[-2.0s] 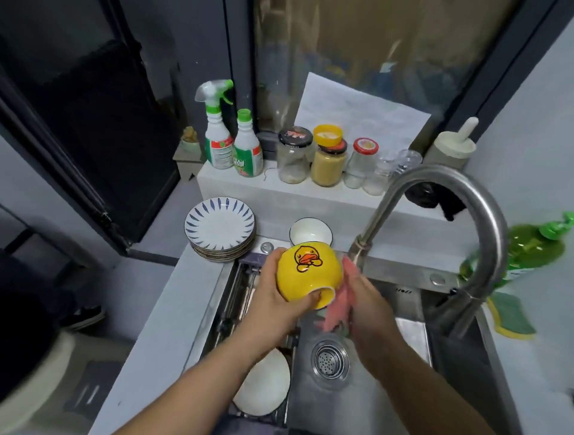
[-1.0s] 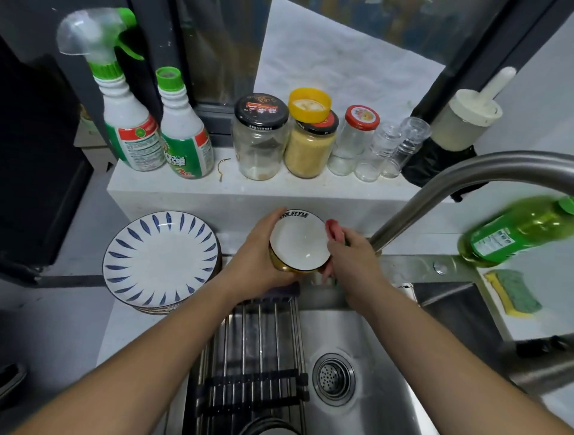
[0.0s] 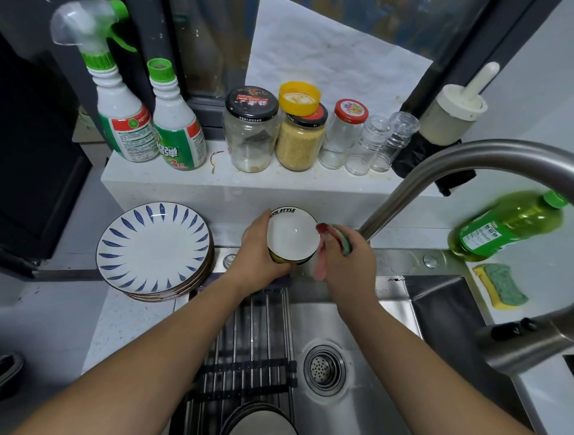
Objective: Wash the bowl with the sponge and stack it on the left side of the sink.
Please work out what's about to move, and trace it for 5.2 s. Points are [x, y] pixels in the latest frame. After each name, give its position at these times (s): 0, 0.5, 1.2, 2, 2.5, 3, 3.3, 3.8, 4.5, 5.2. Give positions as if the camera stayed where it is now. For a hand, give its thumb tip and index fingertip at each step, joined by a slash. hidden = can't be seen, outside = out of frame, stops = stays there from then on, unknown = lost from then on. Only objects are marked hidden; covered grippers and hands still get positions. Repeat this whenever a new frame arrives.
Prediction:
white ribbed bowl with dark rim: [261, 423] [261, 423] [250, 408] [298, 375] [357, 345] [402, 302] [408, 274] [404, 261] [401, 319] [385, 322]
green and pink sponge cloth: [328, 246] [331, 357] outside outside outside outside outside outside outside outside
left hand: [294, 263]/[280, 220] [263, 340]/[240, 309] outside outside/[292, 423] outside/[473, 420] outside outside outside unknown
right hand: [331, 236]/[324, 229] [329, 334]/[327, 333] [306, 433]/outside [391, 434]/outside [567, 431]/outside outside outside outside outside outside

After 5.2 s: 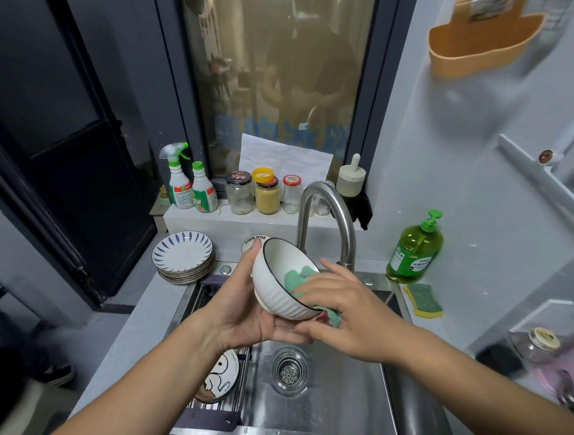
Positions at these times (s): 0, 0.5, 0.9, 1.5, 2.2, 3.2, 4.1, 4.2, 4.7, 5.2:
white ribbed bowl with dark rim: [286, 279] [295, 282] [288, 289] [291, 299] [287, 276] [301, 282] [298, 274] [301, 281] [297, 277] [263, 281]
green and pink sponge cloth: [305, 283] [332, 301] [329, 311] [340, 304] [308, 250] [319, 260] [324, 266] [321, 265] [328, 262] [293, 282]
left hand: [258, 239]/[313, 280] [296, 259]/[312, 277] [274, 255]/[318, 287] [274, 265]/[308, 279] [270, 258]/[295, 258] [305, 280]/[304, 257] [309, 286]/[303, 278] [310, 298]/[304, 287] [303, 277]/[310, 270] [268, 281]/[278, 278]
right hand: [295, 321]/[290, 303] [295, 304]/[301, 311] [296, 318]/[300, 324] [306, 321]/[302, 304] [305, 283]/[295, 248] [310, 268]/[300, 242] [314, 270]/[315, 241] [313, 274]/[305, 247] [318, 290]/[309, 256] [285, 305]/[280, 273]

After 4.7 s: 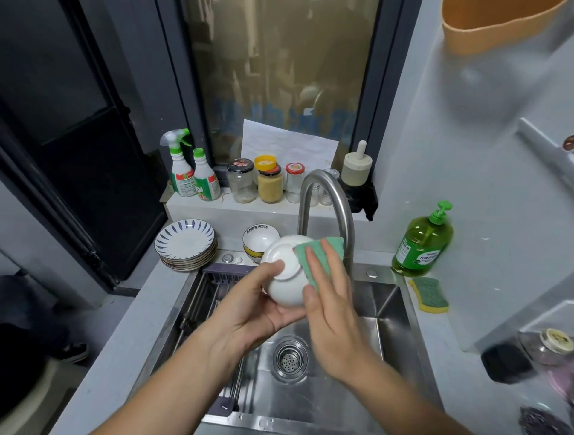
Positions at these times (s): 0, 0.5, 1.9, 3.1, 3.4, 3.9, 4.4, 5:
white ribbed bowl with dark rim: [291, 269] [257, 272] [262, 234] stops
green and pink sponge cloth: [319, 255] [284, 274] [280, 224] [269, 291] [306, 330] [320, 336] [279, 351] [236, 366]
left hand: [294, 270]/[304, 263] [260, 272]/[273, 269] [255, 247]/[253, 217] [253, 267]/[270, 280] [278, 308]/[301, 323] [226, 324]/[243, 341] [190, 335]/[201, 345] [188, 333]/[202, 345]
right hand: [307, 284]/[300, 248] [275, 298]/[271, 265] [277, 225]/[276, 219] [270, 288]/[263, 279] [292, 306]/[286, 314] [305, 325]/[303, 348] [298, 315]/[295, 336] [233, 341]/[228, 357]

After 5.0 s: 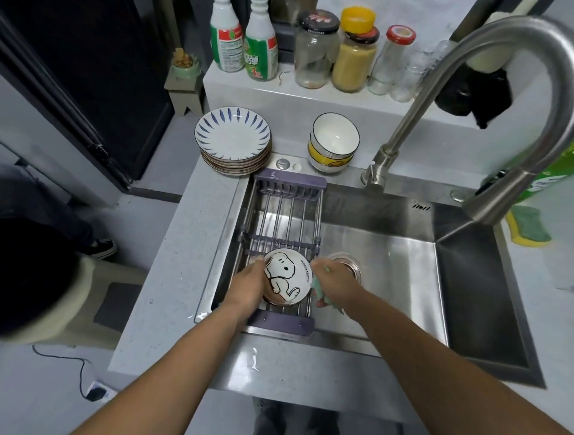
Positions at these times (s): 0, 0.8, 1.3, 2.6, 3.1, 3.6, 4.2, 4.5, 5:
white Snoopy bowl: [286, 277] [287, 279] [290, 270] [405, 247] [394, 263] [387, 266] [385, 272] [384, 272] [377, 265]
green and pink sponge cloth: [318, 289] [314, 271] [320, 280] [465, 268] [420, 282] [419, 285] [427, 292] [440, 293] [442, 300]
left hand: [263, 251]/[274, 263] [263, 251]/[284, 259] [271, 240]/[286, 245] [470, 267]/[457, 232] [434, 254]/[425, 241] [422, 261]/[409, 241] [413, 260]/[409, 261] [417, 246]/[407, 270] [410, 233]/[414, 259]
right hand: [312, 263]/[307, 279] [304, 260]/[303, 275] [317, 256]/[309, 273] [471, 253]/[461, 245] [441, 306]/[412, 276] [427, 321]/[402, 281] [416, 305]/[403, 291] [417, 291]/[408, 274] [418, 295]/[409, 295]

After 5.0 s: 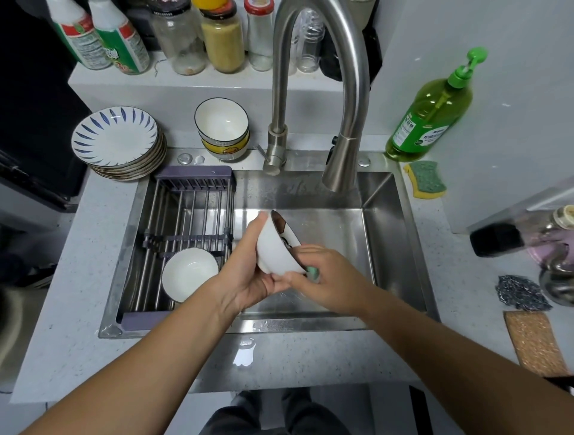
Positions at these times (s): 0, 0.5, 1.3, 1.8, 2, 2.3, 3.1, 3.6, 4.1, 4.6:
white Snoopy bowl: [279, 245] [279, 242] [278, 253] [281, 247] [275, 244] [274, 250] [280, 256] [292, 257] stops
green and pink sponge cloth: [310, 271] [290, 250] [307, 271] [313, 264] [307, 271] [304, 275] [315, 280] [322, 255] [329, 227] [298, 231]
left hand: [273, 213]/[295, 235] [267, 216]/[294, 234] [277, 227]/[294, 245] [291, 236]/[287, 237] [268, 216]/[300, 243] [253, 214]/[303, 252] [268, 221]/[303, 264] [292, 233]/[295, 244] [287, 249]/[283, 239] [287, 240]/[294, 243]
right hand: [282, 272]/[286, 271] [273, 272]/[268, 248] [279, 267]/[278, 267] [288, 266]/[281, 260] [278, 272]/[283, 274] [276, 277]/[289, 282] [289, 289]/[290, 279] [300, 259]/[292, 242] [323, 233]/[319, 219] [313, 250]/[298, 218]

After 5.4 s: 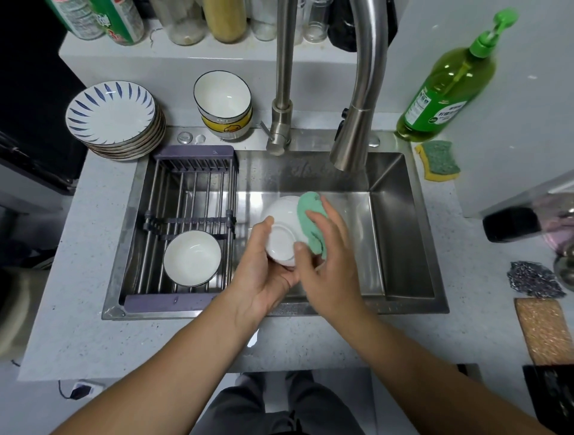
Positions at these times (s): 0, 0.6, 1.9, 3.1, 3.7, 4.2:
white Snoopy bowl: [289, 231] [297, 241] [281, 223] [293, 231] [307, 251] [296, 239]
green and pink sponge cloth: [311, 222] [303, 204] [316, 225] [314, 226] [320, 218] [317, 225]
left hand: [280, 218]/[301, 222] [296, 233]/[299, 215] [285, 223]/[279, 212] [291, 220]/[298, 224] [304, 236]/[300, 231] [290, 224]/[300, 224]
right hand: [302, 240]/[307, 211] [319, 219]/[302, 201] [300, 232]/[313, 208] [316, 240]/[316, 209] [311, 231]/[316, 212] [313, 250]/[313, 213]

